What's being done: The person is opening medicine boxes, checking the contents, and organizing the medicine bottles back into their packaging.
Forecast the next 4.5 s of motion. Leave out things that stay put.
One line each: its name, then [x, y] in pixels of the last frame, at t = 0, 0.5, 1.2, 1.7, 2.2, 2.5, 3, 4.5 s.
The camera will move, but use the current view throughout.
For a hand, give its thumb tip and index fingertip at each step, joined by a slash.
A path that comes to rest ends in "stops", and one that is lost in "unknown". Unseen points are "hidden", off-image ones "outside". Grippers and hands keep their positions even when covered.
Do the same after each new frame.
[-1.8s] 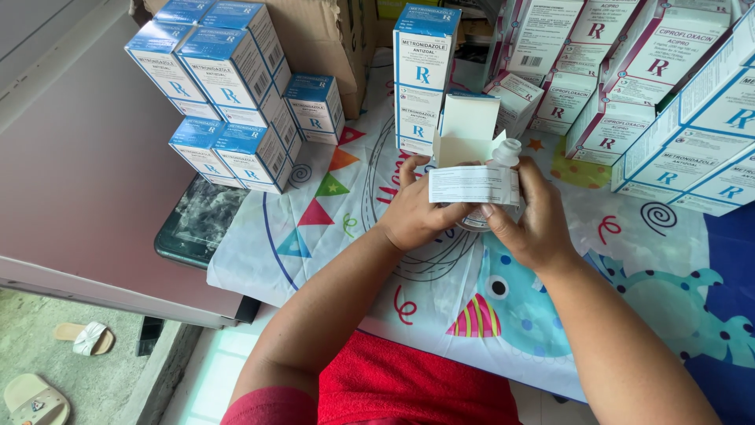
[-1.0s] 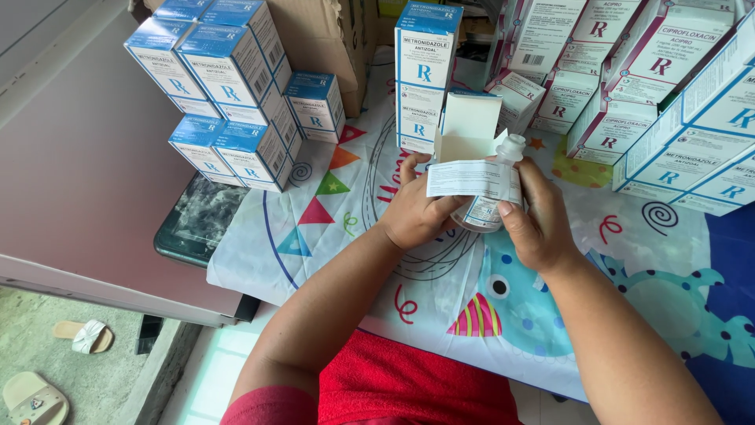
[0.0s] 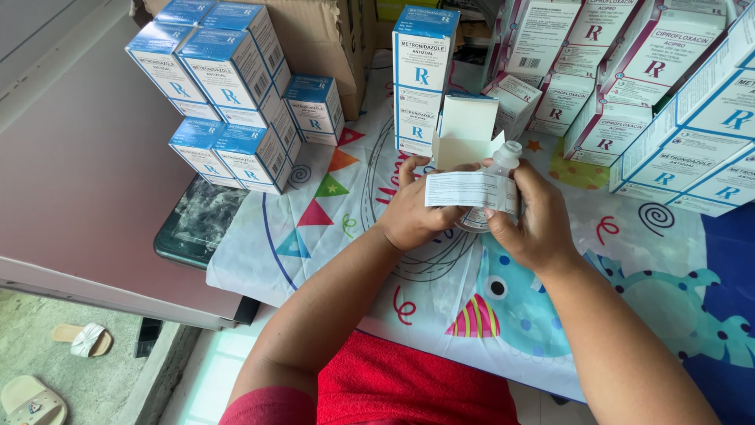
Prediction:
folded paper leaflet: [471, 189] [469, 186] [495, 184] [508, 178] [480, 179] [468, 177] [460, 185] [466, 213]
left hand: [459, 211]/[473, 205] [457, 210]/[476, 193] [469, 219]/[463, 191] [474, 221]/[464, 192] [475, 225]/[463, 188] [475, 229]/[456, 195] [467, 214]/[461, 176] [469, 220]/[489, 223]
right hand: [487, 207]/[488, 163] [484, 206]/[488, 165] [515, 189]/[488, 164] [523, 178]/[512, 159] [504, 198]/[515, 141] [480, 208]/[493, 148] [481, 207]/[491, 175] [489, 198]/[485, 172]

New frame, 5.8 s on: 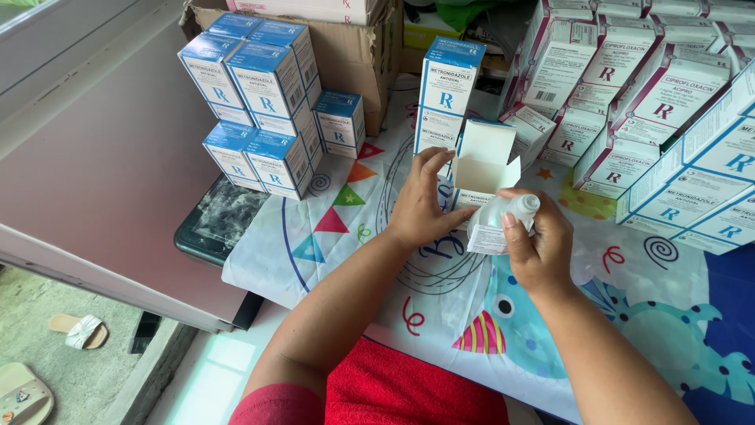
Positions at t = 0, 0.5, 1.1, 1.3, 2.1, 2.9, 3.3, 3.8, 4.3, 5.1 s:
clear plastic medicine bottle: [500, 217] [494, 222] [496, 224] [497, 225] [541, 210] [532, 216] [520, 210] [499, 202] [492, 198] [478, 195]
folded paper leaflet: [488, 238] [483, 244] [484, 249] [484, 250] [530, 229] [521, 230] [494, 228] [490, 214] [484, 210] [477, 209]
open blue and white metronidazole box: [480, 183] [481, 184] [484, 186] [485, 186] [487, 219] [479, 221] [479, 225] [476, 216] [471, 212] [465, 204]
left hand: [474, 212]/[448, 150] [473, 211]/[439, 160] [474, 214]/[452, 164] [474, 213]/[462, 157] [484, 246]/[487, 195] [496, 250]/[482, 194] [495, 252]/[486, 207] [484, 237]/[466, 184] [486, 235]/[460, 182] [464, 219]/[450, 194]
right hand: [508, 212]/[506, 196] [500, 218]/[499, 199] [501, 221]/[499, 202] [503, 221]/[500, 202] [563, 209]/[559, 182] [552, 210]/[550, 192] [517, 199]/[529, 192] [504, 214]/[521, 181] [497, 205]/[517, 194] [490, 209]/[500, 191]

